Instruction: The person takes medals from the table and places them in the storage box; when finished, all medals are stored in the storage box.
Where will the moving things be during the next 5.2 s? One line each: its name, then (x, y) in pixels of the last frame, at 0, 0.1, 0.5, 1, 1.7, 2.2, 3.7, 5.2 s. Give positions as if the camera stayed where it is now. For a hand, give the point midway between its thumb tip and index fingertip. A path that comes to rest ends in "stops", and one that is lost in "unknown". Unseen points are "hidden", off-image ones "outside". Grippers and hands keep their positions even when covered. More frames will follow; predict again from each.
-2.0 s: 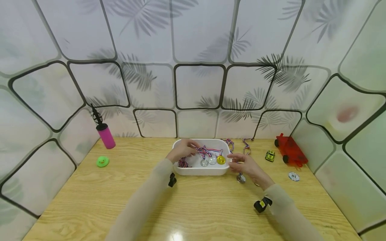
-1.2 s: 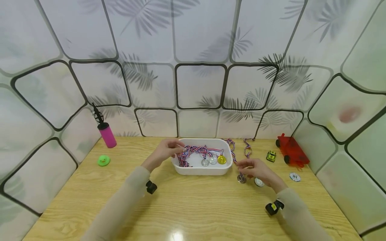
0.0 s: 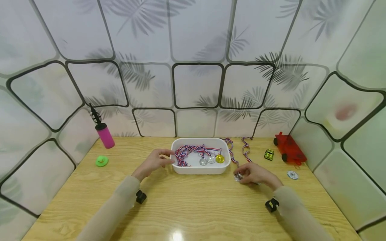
silver medal with striped ribbon: (238, 177) (238, 177) (237, 177) (237, 178) (239, 159) (241, 140) (225, 110) (187, 128)
right hand: (236, 177) (235, 177) (236, 178) (235, 176) (238, 157) (240, 137) (225, 106) (187, 126)

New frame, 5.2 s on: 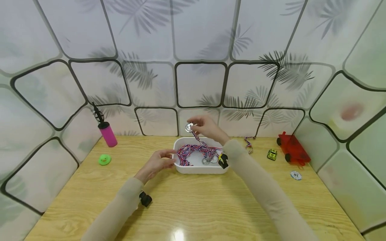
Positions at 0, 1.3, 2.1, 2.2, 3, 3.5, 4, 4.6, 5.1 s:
silver medal with striped ribbon: (190, 128) (182, 154) (181, 158) stops
right hand: (189, 125) (182, 152) (181, 157) (181, 157) (183, 152) (196, 151) (216, 147) (234, 149) (249, 158)

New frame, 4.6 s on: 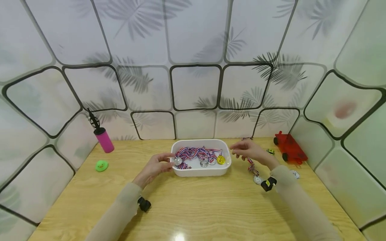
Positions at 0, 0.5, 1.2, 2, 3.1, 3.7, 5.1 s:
silver medal with striped ribbon: (258, 180) (258, 180) (258, 180) (259, 179) (254, 161) (253, 136) (235, 111)
right hand: (231, 150) (247, 159) (257, 177) (255, 180) (250, 159) (251, 133) (232, 107)

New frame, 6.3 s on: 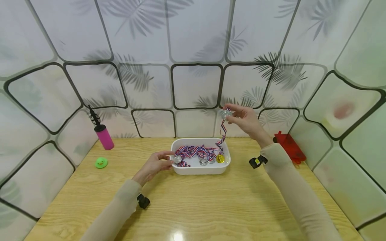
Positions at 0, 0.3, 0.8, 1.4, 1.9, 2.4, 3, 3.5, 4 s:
silver medal with striped ribbon: (226, 114) (224, 117) (210, 124) (196, 136) (192, 142) (190, 152) (192, 156) (191, 160) (191, 161)
right hand: (224, 112) (222, 114) (207, 121) (193, 134) (190, 140) (188, 150) (189, 155) (189, 157) (191, 155)

